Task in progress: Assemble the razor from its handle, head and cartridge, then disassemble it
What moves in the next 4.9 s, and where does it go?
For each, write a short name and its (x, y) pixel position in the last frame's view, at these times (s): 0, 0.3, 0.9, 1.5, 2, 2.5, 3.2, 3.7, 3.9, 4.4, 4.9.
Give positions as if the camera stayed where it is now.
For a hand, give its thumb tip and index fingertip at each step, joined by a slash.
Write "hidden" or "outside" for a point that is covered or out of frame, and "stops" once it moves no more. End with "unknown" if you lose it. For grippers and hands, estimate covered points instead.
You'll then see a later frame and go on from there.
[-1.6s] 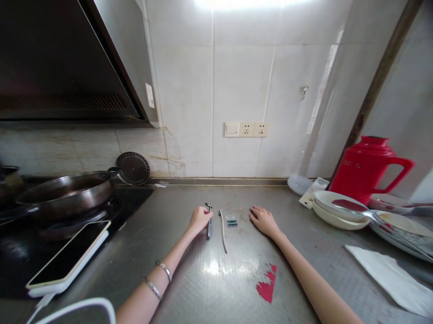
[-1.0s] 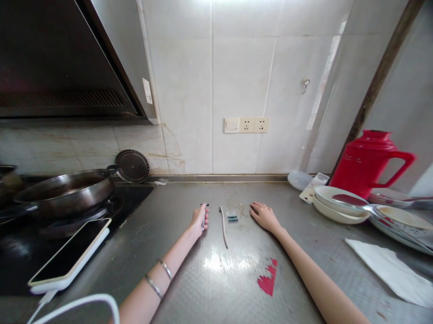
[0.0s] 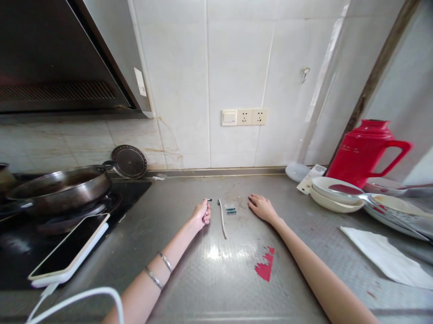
black and silver razor handle: (206, 212) (205, 212) (204, 210) (214, 200) (215, 201) (209, 198) (206, 197) (207, 200) (212, 201) (211, 200) (214, 203)
white toothbrush: (223, 219) (223, 219) (223, 219) (223, 219) (223, 219) (223, 219) (223, 219) (221, 214) (227, 197) (231, 191) (235, 191)
small dark razor head cartridge: (208, 200) (208, 200) (206, 199) (214, 189) (214, 190) (214, 193) (222, 201) (228, 207) (230, 209) stops
left hand: (207, 199)/(209, 207) (207, 199)/(208, 207) (206, 197)/(207, 206) (214, 195)/(214, 206) (214, 196)/(215, 208) (210, 194)/(212, 204) (206, 193)/(210, 200) (209, 195)/(212, 197) (215, 197)/(214, 196) (216, 198)/(214, 198) (219, 201)/(217, 200)
right hand: (250, 203)/(248, 198) (250, 203)/(248, 198) (250, 203)/(248, 198) (221, 188)/(215, 189) (219, 189)/(215, 191) (217, 192)/(213, 194) (219, 201)/(222, 204) (221, 214)/(223, 217) (230, 201)/(232, 205) (238, 194)/(233, 191) (239, 193)/(235, 189)

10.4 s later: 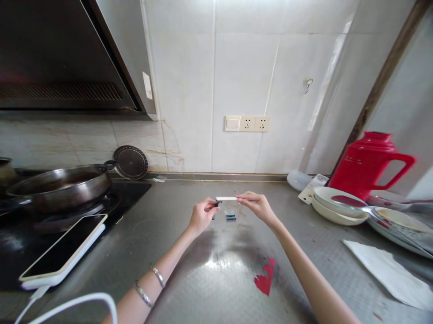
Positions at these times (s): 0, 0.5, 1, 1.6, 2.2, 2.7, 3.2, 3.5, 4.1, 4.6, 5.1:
black and silver razor handle: (214, 210) (215, 208) (214, 208) (215, 208) (209, 203) (205, 199) (205, 200) (206, 200) (208, 201) stops
white toothbrush: (235, 199) (237, 197) (236, 198) (235, 198) (244, 194) (227, 207) (223, 210) (219, 213) (225, 208) stops
left hand: (220, 209)/(216, 208) (220, 208)/(216, 207) (220, 208)/(217, 207) (220, 209)/(217, 208) (213, 203)/(209, 204) (209, 200)/(210, 203) (210, 201)/(211, 204) (210, 201)/(211, 205) (212, 202)/(212, 207) stops
right hand: (240, 200)/(236, 198) (241, 199)/(237, 197) (241, 200)/(237, 198) (239, 199)/(236, 197) (241, 195)/(237, 194) (225, 211)/(222, 203) (223, 215)/(219, 204) (218, 219)/(217, 206) (221, 217)/(220, 203) stops

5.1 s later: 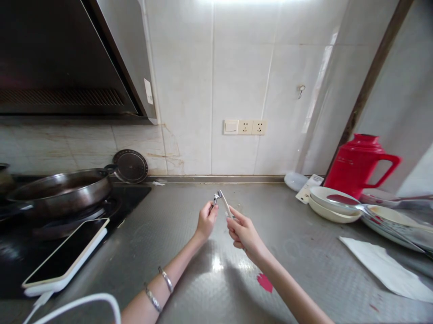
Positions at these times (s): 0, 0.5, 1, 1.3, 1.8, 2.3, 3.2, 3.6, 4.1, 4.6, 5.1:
black and silver razor handle: (213, 204) (214, 204) (214, 205) (214, 206) (215, 206) (216, 204) (214, 203) (214, 204) (217, 213) (216, 211) (215, 208)
white toothbrush: (229, 212) (231, 214) (228, 216) (231, 216) (224, 225) (215, 235) (235, 198) (236, 201) (235, 204) (237, 204) (238, 201)
right hand: (226, 217)/(224, 205) (227, 223)/(228, 210) (226, 221)/(225, 211) (226, 221)/(229, 209) (221, 228)/(225, 215) (214, 236)/(216, 220) (237, 192)/(239, 206) (238, 196)/(241, 210) (236, 198)/(240, 211) (238, 197)/(242, 211) (240, 196)/(243, 210)

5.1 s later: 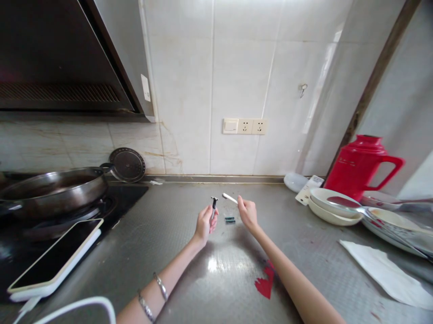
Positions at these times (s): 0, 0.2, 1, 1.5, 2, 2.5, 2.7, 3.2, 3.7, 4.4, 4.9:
white toothbrush: (237, 202) (237, 201) (222, 203) (228, 213) (222, 221) (221, 234) (233, 215) (227, 228) (221, 233) (233, 198) (227, 204)
left hand: (213, 205)/(217, 215) (214, 204)/(216, 210) (217, 208)/(217, 207) (218, 209)/(218, 210) (220, 210)/(219, 211) (219, 208)/(218, 210) (222, 211)/(221, 212) (222, 211)/(220, 212) (218, 208)/(216, 210) stops
right hand: (239, 197)/(242, 212) (239, 195)/(241, 210) (222, 203)/(219, 207) (226, 218)/(222, 224) (222, 225)/(219, 233) (224, 231)/(220, 238) (231, 222)/(227, 229) (227, 230)/(223, 238) (222, 235)/(217, 240) (234, 195)/(232, 207) (231, 204)/(233, 212)

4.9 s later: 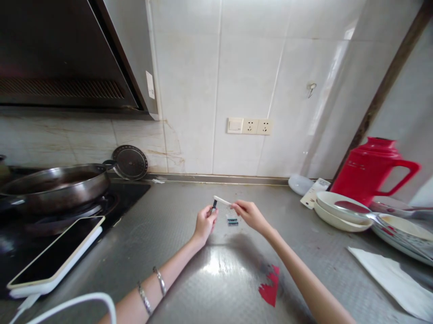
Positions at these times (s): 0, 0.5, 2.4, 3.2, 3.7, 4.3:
white toothbrush: (231, 204) (235, 205) (235, 207) (237, 205) (242, 205) (246, 201)
right hand: (234, 205)/(236, 213) (238, 205)/(240, 215) (237, 207)/(241, 217) (241, 205)/(244, 214) (244, 204)/(246, 215) (246, 204)/(245, 213)

